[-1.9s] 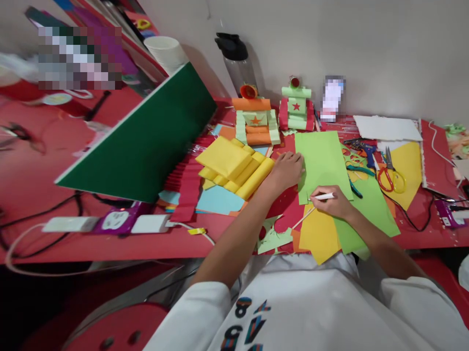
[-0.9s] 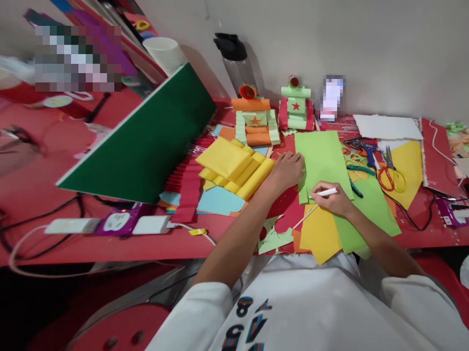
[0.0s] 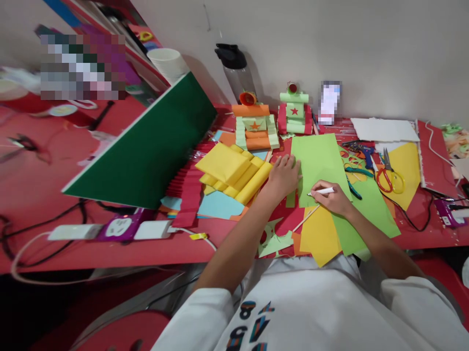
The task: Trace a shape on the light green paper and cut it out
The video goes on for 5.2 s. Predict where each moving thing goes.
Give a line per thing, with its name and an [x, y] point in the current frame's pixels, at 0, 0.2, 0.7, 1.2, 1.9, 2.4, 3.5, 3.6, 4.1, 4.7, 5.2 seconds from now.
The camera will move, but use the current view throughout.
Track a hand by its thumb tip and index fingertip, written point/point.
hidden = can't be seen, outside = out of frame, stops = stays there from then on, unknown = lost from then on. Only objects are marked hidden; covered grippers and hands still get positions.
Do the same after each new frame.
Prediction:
white pen: [322, 192] [321, 193] [321, 194] [321, 192] [321, 187] [319, 182] [318, 176] [318, 177] [318, 170] [315, 167] [316, 163]
narrow green paper strip: [292, 176] [288, 177] [287, 176] [285, 174] [285, 174] [285, 174] [283, 172] [282, 172] stops
right hand: [312, 193]/[313, 195] [311, 196]/[312, 197] [312, 199]/[313, 201] [312, 196]/[312, 197] [311, 190]/[311, 191] [313, 187]/[312, 189] [311, 179]/[310, 179] [311, 179]/[310, 179] [311, 172]/[309, 173] [309, 169]/[309, 170] [310, 166]/[310, 167]

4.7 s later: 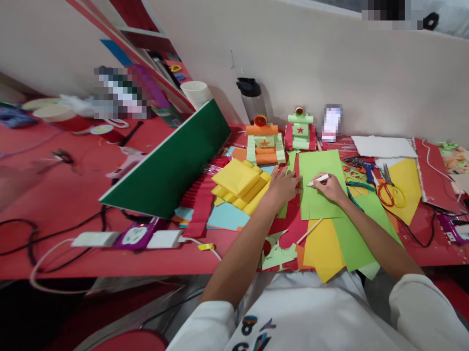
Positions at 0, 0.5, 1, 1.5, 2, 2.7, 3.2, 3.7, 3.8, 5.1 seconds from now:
light green paper sheet: [322, 183] [322, 183] [322, 183] [322, 183] [322, 183] [322, 183] [322, 183] [321, 191] [321, 192] [322, 194]
white pen: [318, 180] [319, 177] [316, 170] [318, 181] [316, 166] [317, 173] [319, 171] [314, 166] stops
left hand: [299, 188]/[301, 179] [300, 189]/[301, 178] [300, 189]/[301, 178] [300, 189]/[301, 178] [301, 189]/[302, 178] [297, 185]/[302, 180] [289, 188]/[301, 182] [291, 189]/[298, 190] [291, 188]/[297, 190] [293, 188]/[299, 185]
right hand: [313, 182]/[312, 184] [314, 180]/[314, 181] [311, 173]/[311, 174] [313, 183]/[313, 184] [311, 168]/[310, 171] [313, 175]/[312, 178] [314, 174]/[313, 175] [310, 168]/[310, 170] stops

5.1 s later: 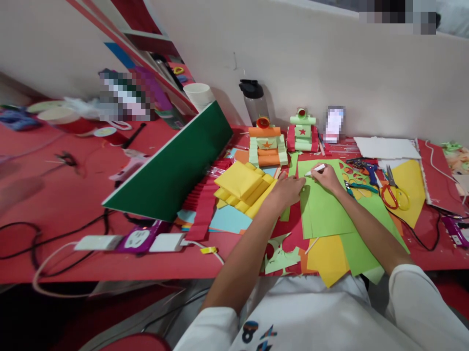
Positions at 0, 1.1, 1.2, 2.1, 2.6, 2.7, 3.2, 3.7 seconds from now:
white pen: [315, 170] [312, 162] [312, 161] [312, 162] [314, 166] [317, 165] [349, 172] [352, 171]
left hand: [296, 190]/[301, 187] [293, 192]/[301, 188] [293, 192]/[301, 187] [294, 192]/[301, 187] [293, 192]/[301, 187] [294, 191]/[301, 187] [308, 192]/[299, 185] [307, 192]/[302, 193]
right hand: [312, 172]/[311, 174] [305, 163]/[306, 160] [305, 163]/[305, 160] [306, 164]/[307, 165] [308, 166]/[310, 173] [312, 164]/[313, 171] [362, 182]/[346, 172] [388, 196]/[394, 189]

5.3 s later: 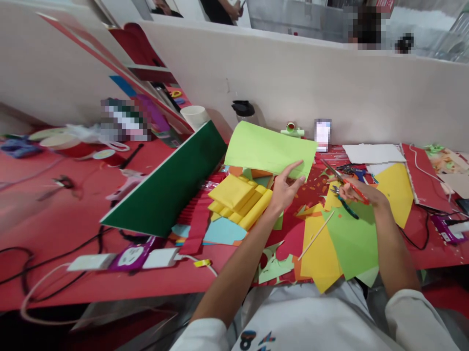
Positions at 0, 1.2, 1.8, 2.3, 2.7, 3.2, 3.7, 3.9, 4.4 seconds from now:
scissors with orange and yellow handles: [347, 185] [334, 193] stops
right hand: [338, 190]/[334, 193] [326, 199]/[322, 194] [326, 199]/[323, 194] [326, 199]/[324, 198] [326, 199]/[325, 199] [326, 199]/[326, 199] [325, 199]/[324, 199] [327, 200]/[324, 198] [325, 200]/[321, 192]

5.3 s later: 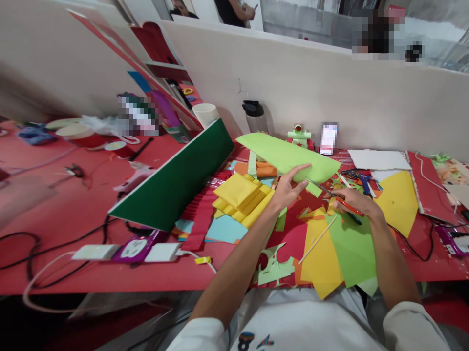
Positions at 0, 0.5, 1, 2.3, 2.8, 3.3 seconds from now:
light green paper sheet: [289, 158] [294, 155] [294, 160] [317, 169] stops

